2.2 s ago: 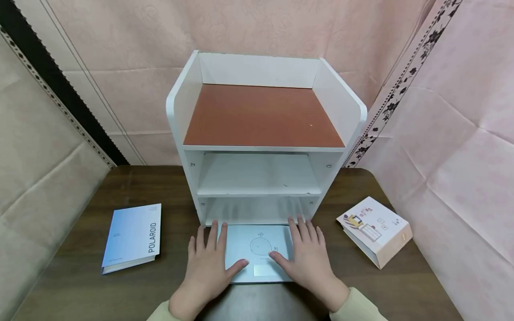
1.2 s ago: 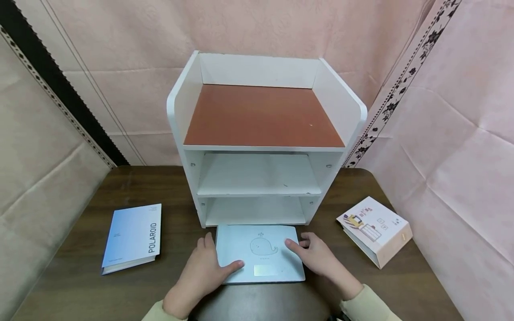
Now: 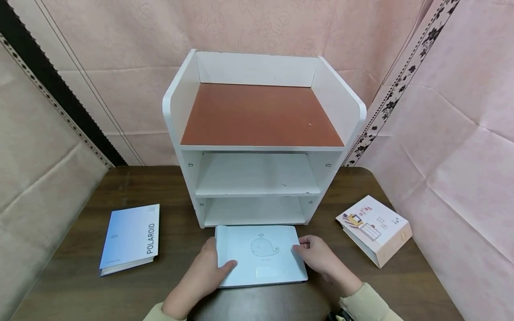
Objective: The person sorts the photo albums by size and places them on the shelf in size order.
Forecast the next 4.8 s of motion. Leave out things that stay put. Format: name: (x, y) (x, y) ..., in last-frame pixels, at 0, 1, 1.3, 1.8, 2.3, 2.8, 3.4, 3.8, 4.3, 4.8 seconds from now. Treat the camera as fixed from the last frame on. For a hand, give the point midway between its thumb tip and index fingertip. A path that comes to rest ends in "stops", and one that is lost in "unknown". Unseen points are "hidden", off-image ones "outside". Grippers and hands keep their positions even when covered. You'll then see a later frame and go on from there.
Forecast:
light blue whale photo album: (260, 255) (259, 258) (258, 258) (260, 249) (262, 246) (267, 232) (267, 218) (267, 215) (268, 207) (265, 193)
left hand: (223, 249) (229, 250) (231, 247) (228, 241) (228, 240) (234, 239) (234, 233) (233, 231) (230, 224) (223, 211)
right hand: (294, 245) (291, 242) (291, 241) (291, 244) (291, 245) (299, 230) (300, 217) (300, 215) (302, 209) (301, 207)

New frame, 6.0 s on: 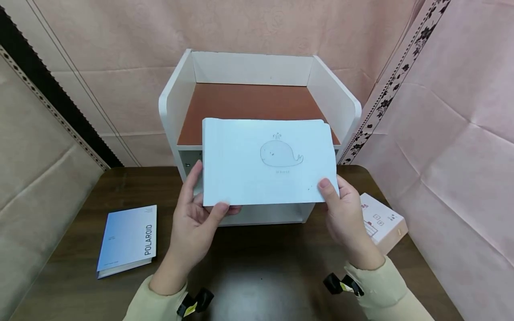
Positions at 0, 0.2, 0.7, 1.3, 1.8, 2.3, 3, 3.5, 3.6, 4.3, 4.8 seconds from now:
light blue whale photo album: (269, 161) (269, 160) (269, 154) (267, 139) (266, 129) (264, 123) stops
pink illustrated photo album: (381, 224) (381, 224) (381, 224) (381, 224) (381, 224) (381, 224) (381, 224) (381, 224) (381, 224) (381, 224) (361, 225)
left hand: (211, 186) (210, 184) (208, 173) (207, 156) (209, 144) (213, 138) (211, 139) (218, 184) (227, 196) (298, 240) (329, 247)
right hand: (316, 174) (320, 172) (324, 174) (315, 163) (308, 156) (306, 148) (306, 150) (319, 196) (325, 202) (366, 205) (375, 206)

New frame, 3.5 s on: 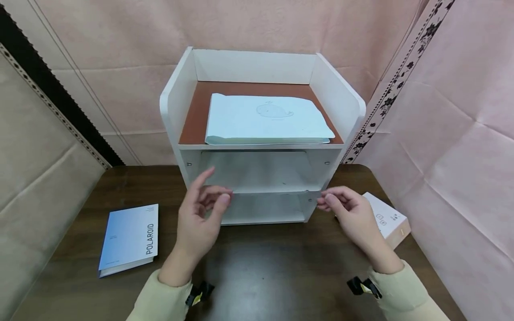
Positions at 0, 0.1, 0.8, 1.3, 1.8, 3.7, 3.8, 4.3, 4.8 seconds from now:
pink illustrated photo album: (388, 220) (388, 220) (388, 220) (368, 225) (364, 231) (366, 240) (362, 244) (333, 259) (302, 265)
left hand: (220, 184) (229, 195) (301, 240) (331, 247) (342, 249) (341, 249) (337, 249) (306, 263) (277, 266)
right hand: (322, 196) (328, 202) (369, 205) (378, 205) (381, 212) (382, 215) (376, 216) (339, 220) (315, 232)

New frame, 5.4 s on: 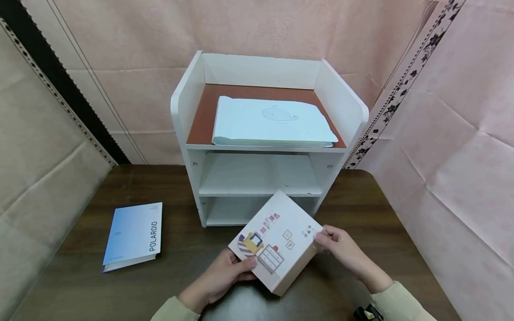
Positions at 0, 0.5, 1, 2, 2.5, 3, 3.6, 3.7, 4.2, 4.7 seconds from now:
pink illustrated photo album: (277, 243) (274, 225) (274, 222) (273, 217) (270, 210) (271, 199) (272, 194) (274, 192) (282, 183) (287, 180)
left hand: (256, 253) (256, 241) (255, 241) (252, 236) (252, 229) (252, 219) (252, 215) (255, 214) (263, 203) (269, 197)
right hand: (313, 238) (297, 230) (293, 228) (294, 217) (292, 226) (293, 226) (295, 222) (296, 220) (305, 206) (309, 202)

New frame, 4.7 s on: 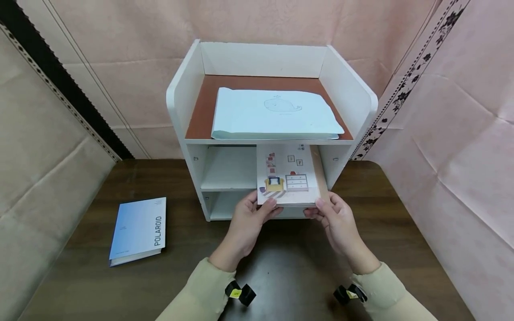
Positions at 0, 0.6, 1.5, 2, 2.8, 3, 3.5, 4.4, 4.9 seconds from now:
left hand: (273, 193) (274, 197) (275, 190) (276, 190) (274, 200) (261, 222) (202, 235) (129, 233) (128, 238)
right hand: (314, 197) (316, 196) (312, 188) (312, 187) (311, 195) (295, 207) (243, 228) (181, 241) (175, 243)

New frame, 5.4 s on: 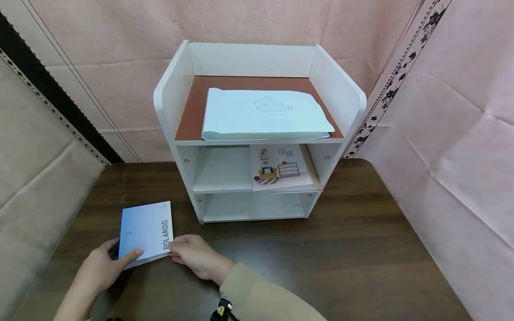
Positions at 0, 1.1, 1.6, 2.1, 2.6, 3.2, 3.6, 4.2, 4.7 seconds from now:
blue Polaroid photo album: (147, 233) (152, 244) (172, 258) (201, 257) (228, 246) (252, 235) (260, 231) (256, 214) (255, 212)
left hand: (126, 245) (134, 260) (150, 269) (179, 265) (207, 250) (234, 239) (242, 234) (238, 213) (238, 218)
right hand: (167, 243) (177, 246) (187, 243) (214, 240) (242, 231) (266, 223) (272, 221) (267, 222) (267, 220)

